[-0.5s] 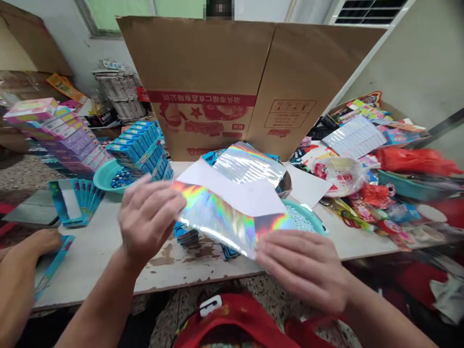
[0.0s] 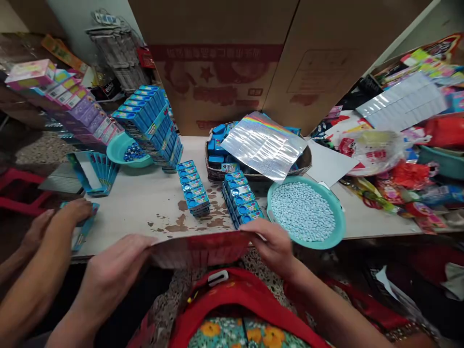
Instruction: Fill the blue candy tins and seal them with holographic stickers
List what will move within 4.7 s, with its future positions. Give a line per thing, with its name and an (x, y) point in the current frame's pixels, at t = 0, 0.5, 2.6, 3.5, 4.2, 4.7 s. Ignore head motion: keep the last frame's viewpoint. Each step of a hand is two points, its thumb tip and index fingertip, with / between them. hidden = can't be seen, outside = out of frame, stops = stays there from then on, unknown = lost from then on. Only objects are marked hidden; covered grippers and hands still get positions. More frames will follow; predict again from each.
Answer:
pack of six blue candy tins: (242, 200) (242, 200) (256, 201) stops
holographic sticker sheet: (199, 249) (211, 240) (192, 227) (190, 226) (195, 216) (195, 216)
small holographic sticker: hidden hidden hidden hidden (245, 210) (254, 215)
left hand: (151, 254)/(160, 245) (200, 213)/(193, 205) (223, 206)/(221, 207) (215, 211)/(213, 216) (241, 216)/(245, 213) (238, 213)/(236, 212)
right hand: (250, 235)/(241, 231) (228, 230)/(223, 230) (236, 224)/(256, 226) (214, 226)/(214, 223) (253, 220)/(253, 221) (267, 219)/(272, 220)

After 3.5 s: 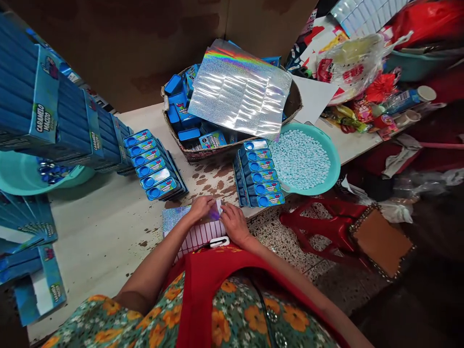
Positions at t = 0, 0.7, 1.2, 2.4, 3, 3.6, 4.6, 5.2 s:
holographic sticker sheet: (194, 230) (200, 226) (200, 226) (208, 225) (223, 225) (215, 229) (197, 229) (215, 224)
left hand: (215, 201)/(214, 207) (262, 207)/(261, 200) (245, 196)/(241, 195) (237, 210)/(238, 204) (262, 186)/(256, 184) (206, 206)/(204, 204) (204, 202)/(204, 206) (255, 187)/(254, 183)
right hand: (222, 218)/(219, 215) (276, 206)/(274, 205) (286, 194)/(289, 192) (244, 210)/(243, 212) (277, 183)/(281, 181) (249, 223)/(246, 219) (212, 219)/(210, 212) (269, 186)/(267, 185)

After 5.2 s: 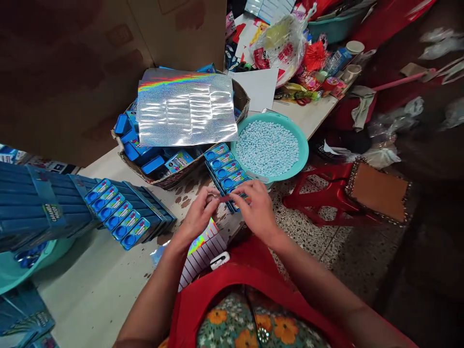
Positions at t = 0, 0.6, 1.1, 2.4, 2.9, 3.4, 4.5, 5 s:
holographic sticker sheet: (197, 253) (197, 253) (190, 264) (196, 247) (189, 258) (186, 262) (195, 248) (187, 259)
left hand: (221, 200)/(221, 195) (205, 205)/(204, 202) (189, 231)/(192, 234) (217, 178)/(214, 175) (186, 239)/(185, 239) (181, 234)/(183, 238) (212, 172)/(211, 170) (179, 244)/(180, 245)
right hand: (233, 194)/(233, 194) (254, 176)/(250, 170) (198, 240)/(190, 230) (230, 168)/(233, 164) (206, 226)/(196, 224) (196, 249)/(190, 242) (225, 157)/(226, 152) (194, 229)/(186, 225)

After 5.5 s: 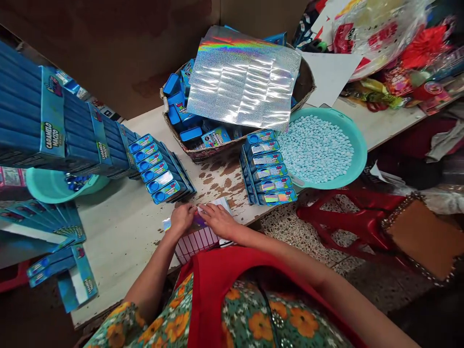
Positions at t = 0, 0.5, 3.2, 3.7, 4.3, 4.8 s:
pack of six blue candy tins: (268, 169) (268, 169) (123, 260) (122, 255) stops
holographic sticker sheet: (199, 233) (206, 229) (203, 231) (213, 226) (214, 225) (214, 217)
left hand: (195, 208)/(196, 213) (226, 194)/(228, 199) (127, 244)/(123, 237) (203, 204)/(204, 209) (204, 199)/(205, 202) (252, 204)/(251, 208)
right hand: (205, 223)/(198, 215) (231, 187)/(231, 188) (220, 208)/(218, 206) (229, 203)/(224, 196) (216, 214)/(215, 215) (261, 201)/(260, 201)

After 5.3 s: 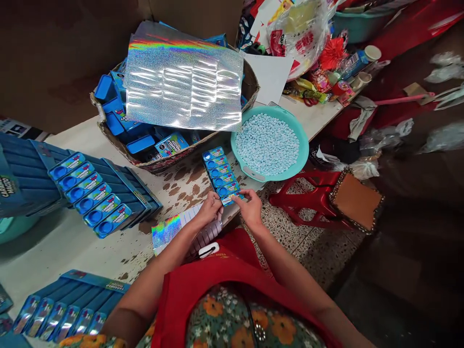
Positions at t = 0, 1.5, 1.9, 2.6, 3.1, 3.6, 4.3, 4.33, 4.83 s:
holographic sticker sheet: (185, 232) (181, 241) (183, 235) (183, 235) (176, 244) (180, 242) (186, 237) stops
left hand: (222, 203)/(220, 200) (165, 220)/(168, 221) (203, 212)/(203, 216) (215, 200)/(213, 198) (162, 233)/(163, 233) (158, 229)/(161, 231) (206, 192)/(207, 191) (208, 189)/(208, 187) (208, 193)/(206, 188)
right hand: (233, 196)/(239, 193) (177, 232)/(177, 233) (211, 204)/(212, 205) (233, 187)/(239, 184) (183, 223)/(178, 219) (172, 243)/(165, 237) (218, 187)/(219, 187) (220, 184)/(222, 184) (229, 178)/(228, 176)

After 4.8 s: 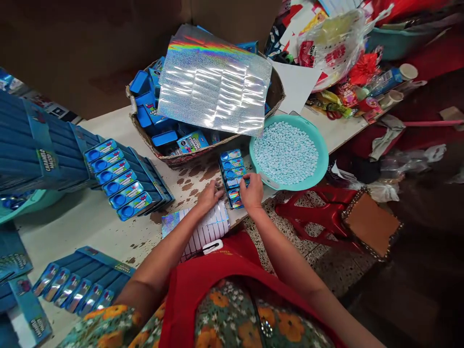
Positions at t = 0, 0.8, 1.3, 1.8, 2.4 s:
holographic sticker sheet: (199, 230) (188, 237) (187, 235) (192, 234) (186, 236)
left hand: (221, 192)/(219, 187) (166, 220)/(167, 221) (163, 220)/(161, 215) unknown
right hand: (244, 180)/(244, 178) (179, 229)/(174, 218) (185, 219)/(188, 220) (197, 219)/(195, 220) (176, 223)/(176, 210)

